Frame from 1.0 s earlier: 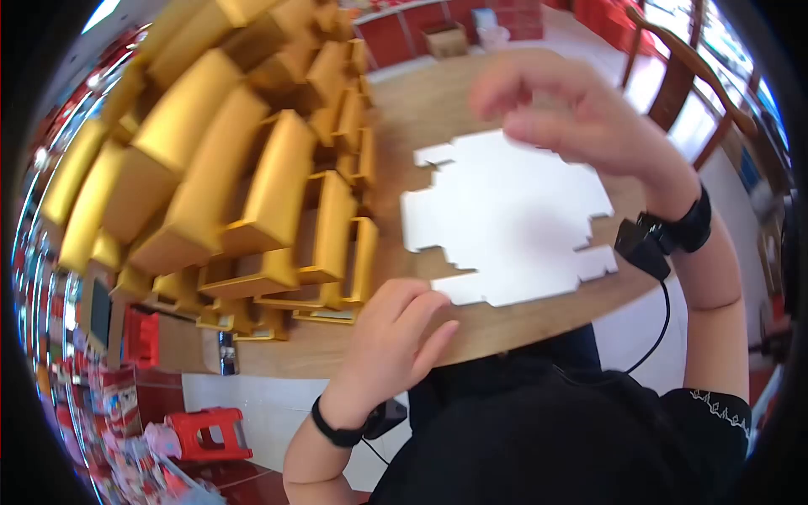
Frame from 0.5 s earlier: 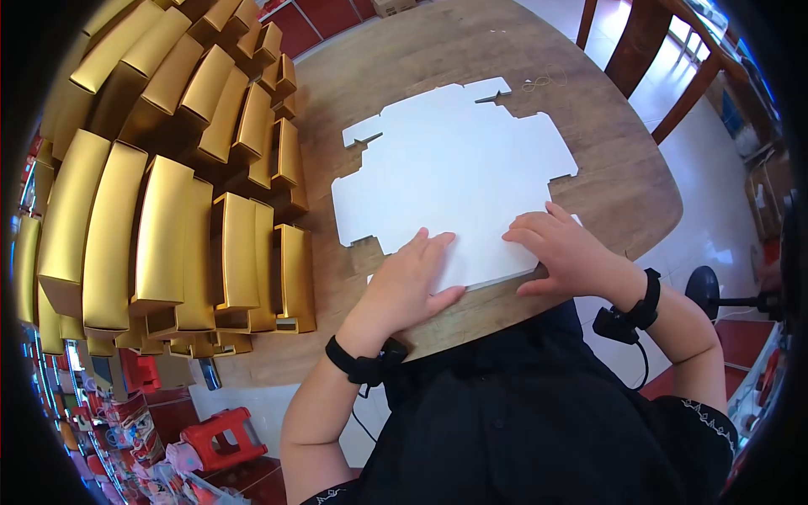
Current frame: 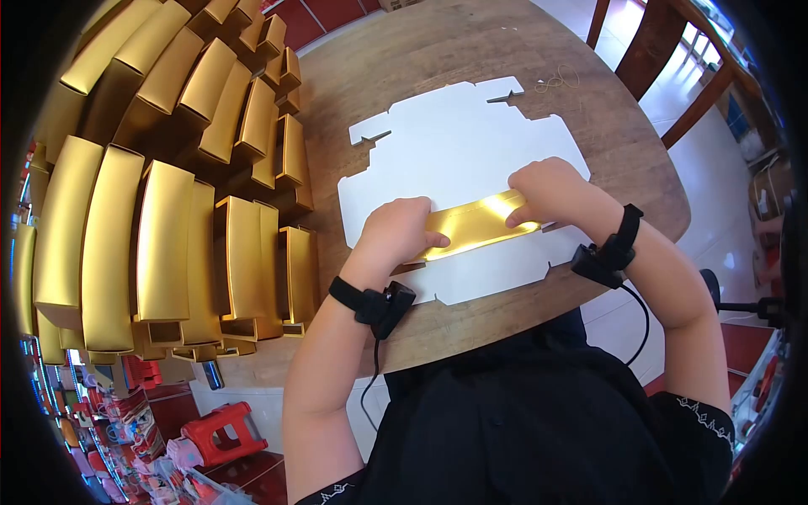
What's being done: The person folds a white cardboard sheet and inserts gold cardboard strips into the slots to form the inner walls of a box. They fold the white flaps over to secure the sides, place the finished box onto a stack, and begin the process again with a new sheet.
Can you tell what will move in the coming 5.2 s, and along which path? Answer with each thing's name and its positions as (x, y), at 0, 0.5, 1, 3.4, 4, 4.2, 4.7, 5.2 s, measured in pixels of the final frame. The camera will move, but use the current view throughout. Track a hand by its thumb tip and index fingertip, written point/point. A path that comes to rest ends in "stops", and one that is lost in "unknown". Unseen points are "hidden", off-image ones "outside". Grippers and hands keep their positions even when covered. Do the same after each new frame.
white and gold cardboard box sheet: (461, 172) (457, 176) (451, 169) (525, 155) (476, 152) (467, 165) stops
left hand: (438, 243)/(424, 223) (439, 241)/(431, 239) (442, 260)/(445, 230) (407, 205)/(428, 190) (483, 263)/(491, 205) (460, 249)/(466, 214) (447, 240)/(434, 229) (442, 225)/(432, 228)
right hand: (514, 223)/(528, 200) (522, 220)/(541, 208) (511, 209)/(530, 201) (628, 183)/(595, 178) (524, 224)/(502, 221) (522, 297)/(504, 269) (527, 223)/(530, 206) (526, 216)/(547, 208)

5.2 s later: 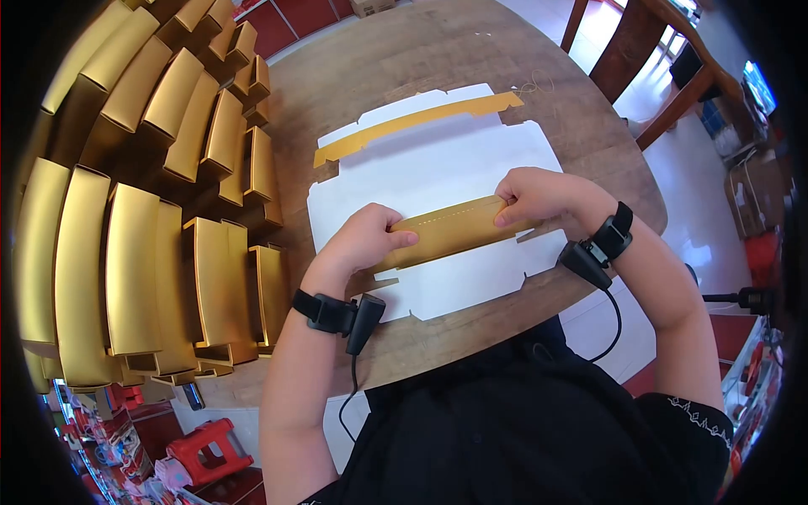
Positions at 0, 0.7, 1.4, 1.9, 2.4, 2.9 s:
white and gold cardboard box sheet: (436, 181) (425, 179) (416, 183) (415, 180) (431, 170) (424, 159)
left hand: (415, 238)/(404, 241) (421, 265)/(424, 239) (424, 269)/(427, 240) (425, 263)/(428, 236) (420, 259)/(426, 232) (415, 215)/(405, 200)
right hand: (500, 226)/(521, 217) (486, 218)/(502, 208) (483, 217)/(509, 208) (487, 227)/(488, 203) (499, 240)/(485, 222) (475, 200)/(475, 183)

